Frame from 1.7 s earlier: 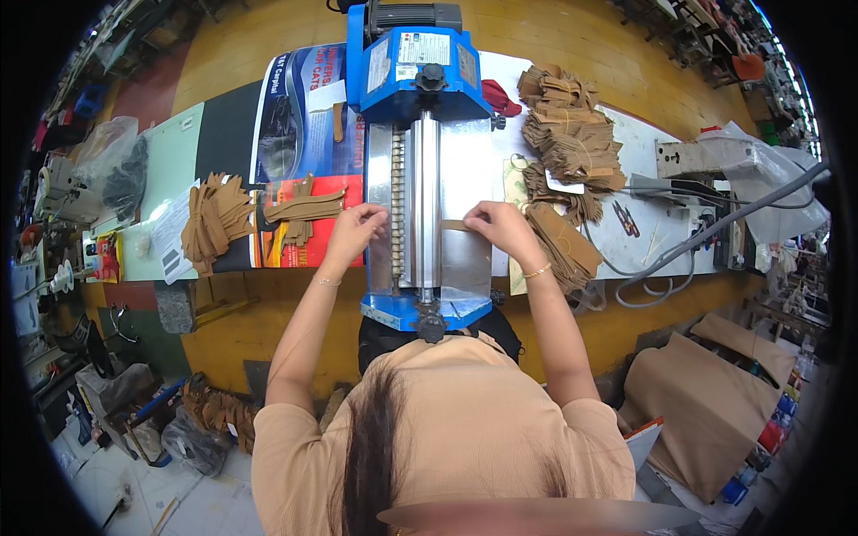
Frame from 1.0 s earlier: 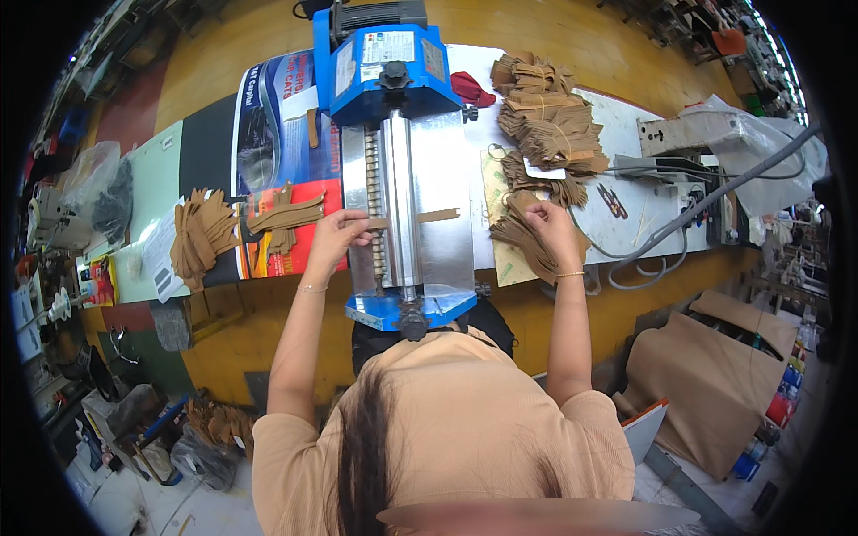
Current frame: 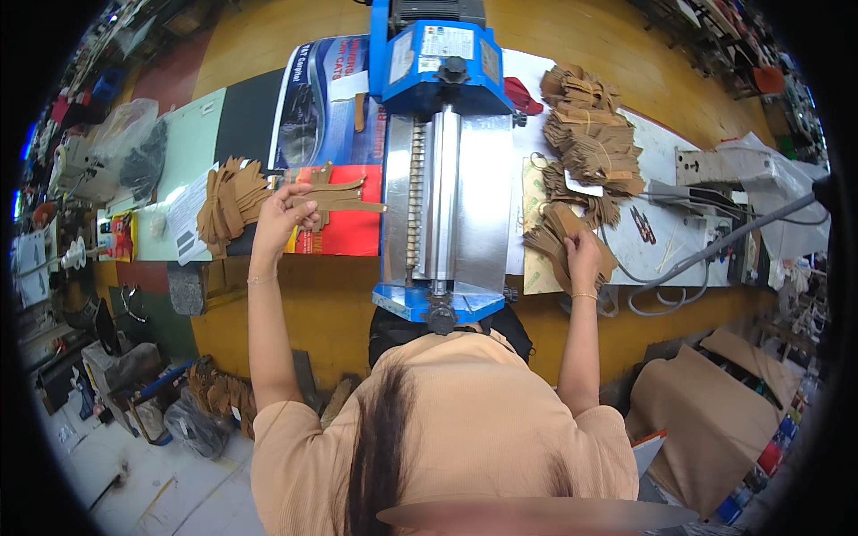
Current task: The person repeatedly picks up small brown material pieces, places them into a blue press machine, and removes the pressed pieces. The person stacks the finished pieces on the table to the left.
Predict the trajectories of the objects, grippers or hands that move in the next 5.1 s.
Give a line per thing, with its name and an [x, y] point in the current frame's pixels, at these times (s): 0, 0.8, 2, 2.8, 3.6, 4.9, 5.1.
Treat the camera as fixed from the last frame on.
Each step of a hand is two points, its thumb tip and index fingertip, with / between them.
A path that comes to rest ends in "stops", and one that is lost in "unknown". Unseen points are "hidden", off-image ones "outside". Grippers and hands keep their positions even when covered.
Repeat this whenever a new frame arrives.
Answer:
narrow brown strip: [341, 205] [333, 186] hidden hidden hidden hidden hidden
narrow brown strip: hidden hidden [478, 220] [381, 211] [344, 176] hidden hidden
left hand: [312, 201]/[312, 191] [304, 180]/[303, 177] [405, 201]/[412, 212] [345, 207]/[347, 201] [299, 173]/[301, 169] [407, 197]/[412, 207] [407, 200]/[410, 203]
right hand: [567, 240]/[574, 239] [577, 231]/[578, 226] [485, 218]/[487, 214] [568, 242]/[572, 239] [574, 239]/[577, 239] [492, 217]/[493, 215] [533, 223]/[535, 221]

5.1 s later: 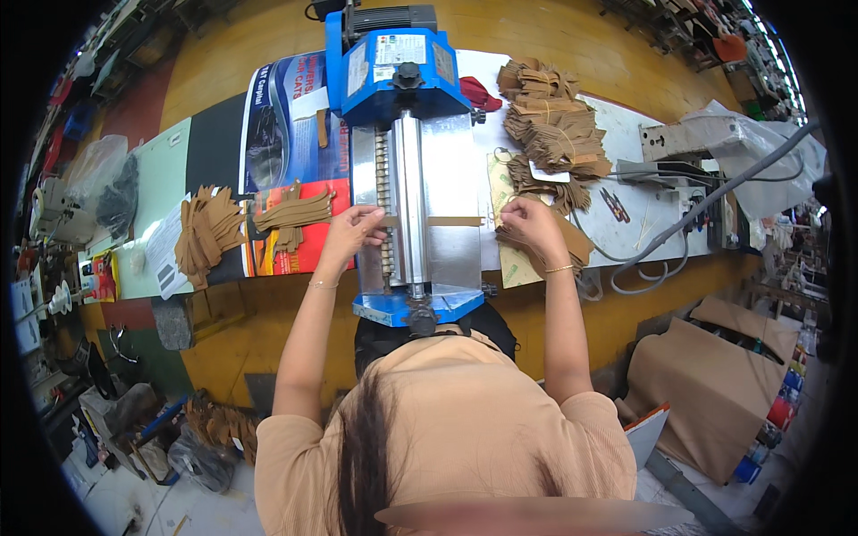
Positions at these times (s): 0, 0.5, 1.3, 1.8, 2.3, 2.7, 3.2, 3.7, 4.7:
narrow brown strip: [432, 221] [382, 224] [291, 201] hidden hidden hidden hidden hidden hidden
narrow brown strip: hidden hidden hidden [543, 224] [450, 231] [434, 232] [385, 237] [326, 237] hidden
left hand: [377, 210]/[380, 212] [335, 220]/[337, 215] [269, 195]/[269, 191] [259, 206]/[252, 201] [372, 220]/[376, 222] [380, 216]/[383, 225] [336, 232]/[338, 225] [290, 225]/[291, 222] [280, 206]/[273, 198]
right hand: [503, 217]/[505, 214] [540, 232]/[544, 229] [543, 223]/[544, 218] [527, 218]/[525, 215] [456, 229]/[458, 227] [493, 227]/[493, 224] [541, 233]/[545, 230] [539, 235]/[545, 234] [491, 224]/[488, 222]

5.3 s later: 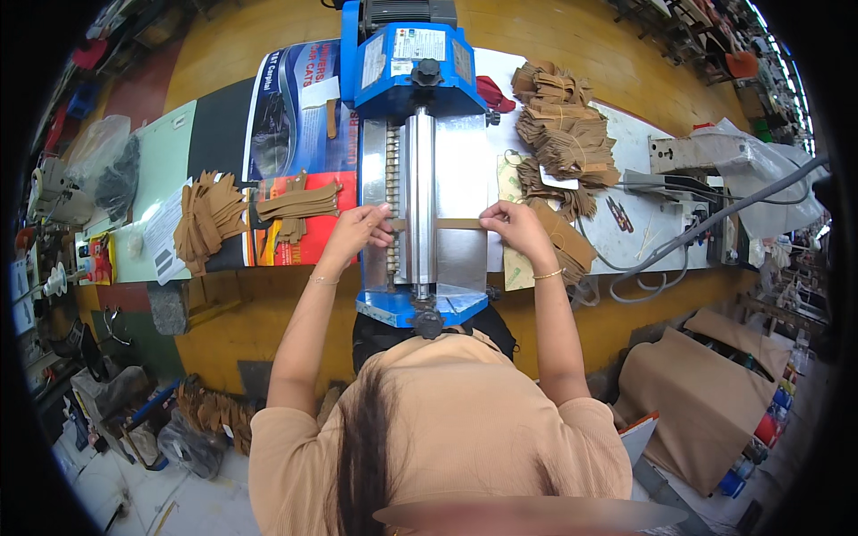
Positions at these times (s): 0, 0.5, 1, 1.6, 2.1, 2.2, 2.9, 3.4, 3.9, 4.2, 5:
narrow brown strip: [441, 224] [398, 222] [346, 216] [298, 194] hidden hidden hidden hidden hidden hidden hidden
narrow brown strip: hidden hidden hidden hidden [510, 225] [490, 230] [437, 220] [378, 223] [323, 210] [303, 195] hidden
left hand: [386, 208]/[389, 217] [350, 221]/[352, 217] [298, 214]/[299, 210] [259, 192]/[263, 187] [254, 204]/[244, 197] [264, 204]/[254, 196] [381, 208]/[386, 215] [350, 218]/[347, 222] [294, 209]/[290, 207] [268, 191]/[267, 187] [277, 201]/[251, 184]
right hand: [485, 222]/[488, 220] [545, 236]/[550, 233] [542, 238]/[548, 235] [554, 226]/[555, 219] [517, 227]/[511, 222] [500, 230]/[497, 228] [520, 220]/[523, 219] [538, 235]/[544, 232] [545, 231]/[548, 230] [546, 226]/[549, 224] [478, 212]/[484, 209]

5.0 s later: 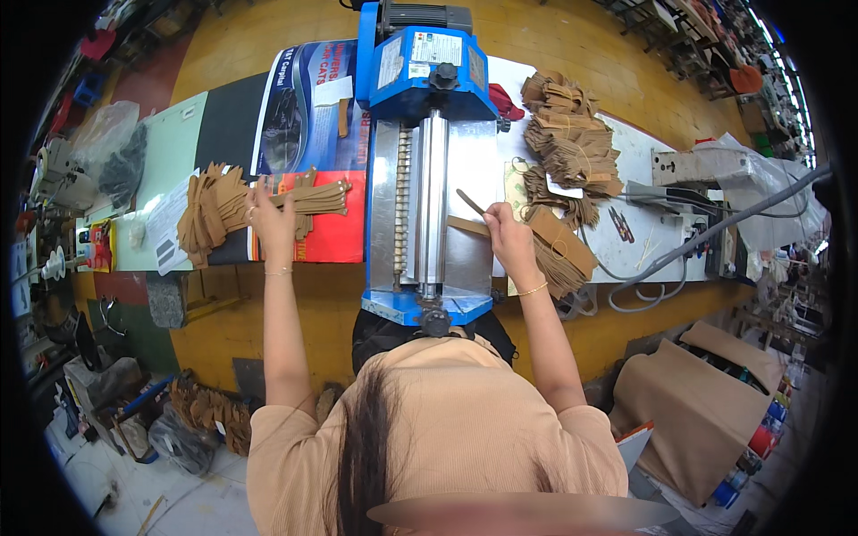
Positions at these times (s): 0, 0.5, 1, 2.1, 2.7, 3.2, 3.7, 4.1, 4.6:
narrow brown strip: [483, 229] [448, 229] [401, 228] [314, 198] hidden hidden hidden hidden hidden
narrow brown strip: [480, 210] [505, 196] [541, 210] [501, 221] [463, 228] [449, 227] [372, 226] [327, 222] [311, 189]
left hand: [285, 197]/[260, 178] [325, 197]/[311, 184] [382, 237]/[373, 226] [288, 201]/[282, 207] [363, 216]/[362, 205] [395, 222]/[396, 218] [341, 224]/[343, 220] [296, 219]/[297, 213] [270, 193]/[273, 189]
right hand: [486, 216]/[491, 214] [510, 203]/[514, 203] [545, 216]/[545, 219] [506, 226]/[510, 226] [467, 223]/[472, 223] [502, 224]/[505, 222] [515, 218]/[518, 218] stops

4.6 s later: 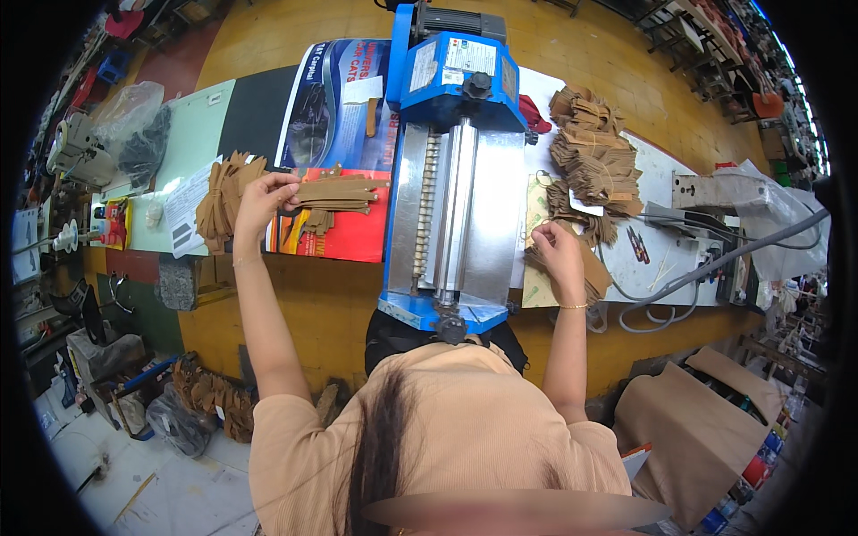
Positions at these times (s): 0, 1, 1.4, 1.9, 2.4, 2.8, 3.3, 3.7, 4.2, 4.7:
narrow brown strip: [335, 186] [330, 166] [326, 153] [328, 198] hidden hidden hidden hidden hidden hidden
yellow rubber band: hidden hidden hidden hidden hidden hidden hidden [595, 252] [599, 246] [545, 194]
left hand: [294, 187]/[297, 183] [294, 159]/[293, 162] [313, 151]/[313, 147] [281, 192]/[279, 193] [296, 190]/[296, 200] [300, 186]/[293, 182] [301, 182]/[291, 183] [307, 177]/[295, 175] [317, 172]/[306, 168] [326, 173]/[328, 150]
right hand: [536, 234]/[538, 234] [536, 235]/[539, 234] [536, 231]/[540, 231] [545, 235]/[547, 234] [562, 251]/[565, 250] [589, 262]/[592, 262] [574, 262]/[581, 263] [586, 261]/[590, 264] [599, 255]/[600, 255] [539, 191]/[552, 187]

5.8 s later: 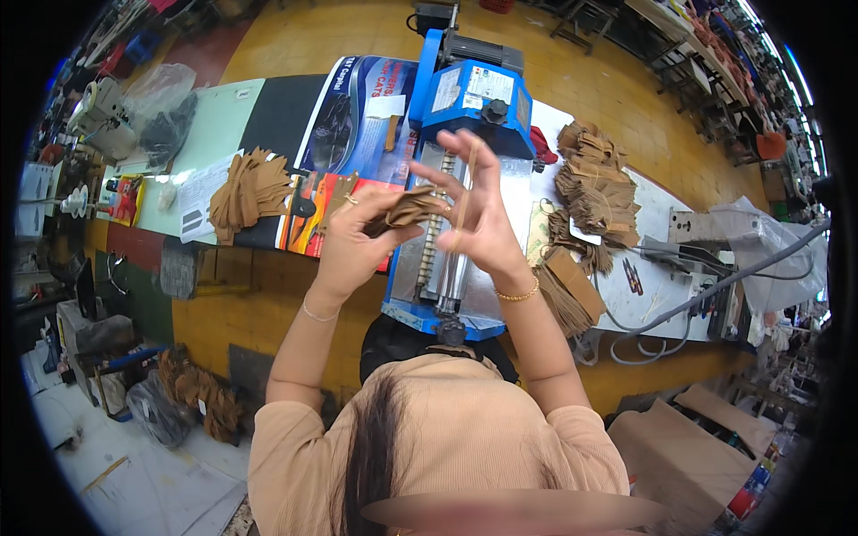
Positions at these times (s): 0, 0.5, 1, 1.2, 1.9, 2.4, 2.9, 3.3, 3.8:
bunch of narrow brown strips: [395, 210] [330, 211] [320, 175] [319, 181] [330, 190] stops
bundle of wide brown pieces: [571, 288] [571, 288] [571, 288] [571, 288] [571, 288] [568, 287] [583, 260] [599, 259] [608, 273]
yellow rubber band: [466, 188] [349, 197] [309, 203] [311, 214] hidden hidden hidden hidden hidden
left hand: [411, 232]/[406, 201] [339, 205]/[328, 188] [297, 200]/[299, 197] [304, 216]/[305, 213] [305, 225]/[282, 220] [374, 180]/[342, 153] [557, 261]/[547, 223] [598, 252]/[591, 250] [603, 267]/[595, 259]
right hand: [443, 236]/[457, 137] [462, 217]/[463, 195] [501, 233]/[500, 223] [505, 233]/[504, 224] [593, 251]/[595, 246] [543, 299]/[555, 287] [580, 266]/[576, 256] [613, 265]/[617, 257] [617, 274]/[625, 273]

